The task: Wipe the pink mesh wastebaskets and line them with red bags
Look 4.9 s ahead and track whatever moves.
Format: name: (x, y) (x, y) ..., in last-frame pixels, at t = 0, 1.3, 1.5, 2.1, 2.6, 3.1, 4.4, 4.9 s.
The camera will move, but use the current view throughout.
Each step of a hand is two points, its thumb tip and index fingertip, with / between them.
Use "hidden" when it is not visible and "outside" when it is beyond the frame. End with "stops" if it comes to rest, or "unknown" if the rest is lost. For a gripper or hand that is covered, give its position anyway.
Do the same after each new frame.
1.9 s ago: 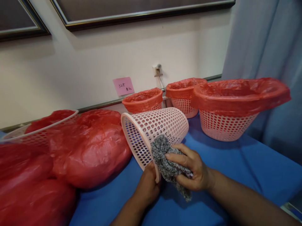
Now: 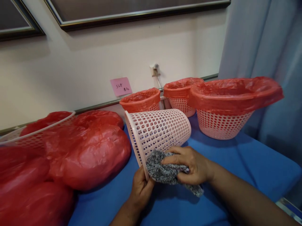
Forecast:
pink mesh wastebasket: (157, 135) (152, 133) (152, 133) (151, 133) (155, 136) (159, 134) (152, 135) (157, 135)
gray speckled cleaning cloth: (168, 169) (165, 158) (167, 162) (172, 147) (191, 131) (168, 168) (183, 134) (165, 165)
left hand: (158, 173)/(160, 164) (165, 172)/(168, 160) unknown
right hand: (179, 172)/(162, 161) (175, 164)/(165, 148) (176, 170)/(162, 159) (180, 150)/(174, 134) (192, 126)/(192, 119) (178, 173)/(162, 161) (186, 133)/(186, 123) (177, 169)/(164, 156)

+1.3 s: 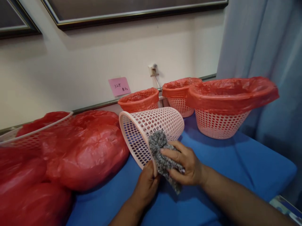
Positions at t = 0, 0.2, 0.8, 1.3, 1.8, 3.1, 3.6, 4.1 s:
pink mesh wastebasket: (151, 133) (150, 133) (150, 133) (154, 136) (158, 134) (150, 135) (155, 135) (150, 135)
gray speckled cleaning cloth: (164, 158) (165, 162) (171, 147) (189, 131) (167, 168) (181, 134) (163, 165) (171, 146)
right hand: (173, 164)/(164, 148) (174, 170)/(160, 159) (178, 149)/(172, 134) (190, 126)/(190, 119) (177, 173)/(160, 161) (185, 133)/(184, 123) (175, 169)/(163, 156) (179, 149)/(174, 134)

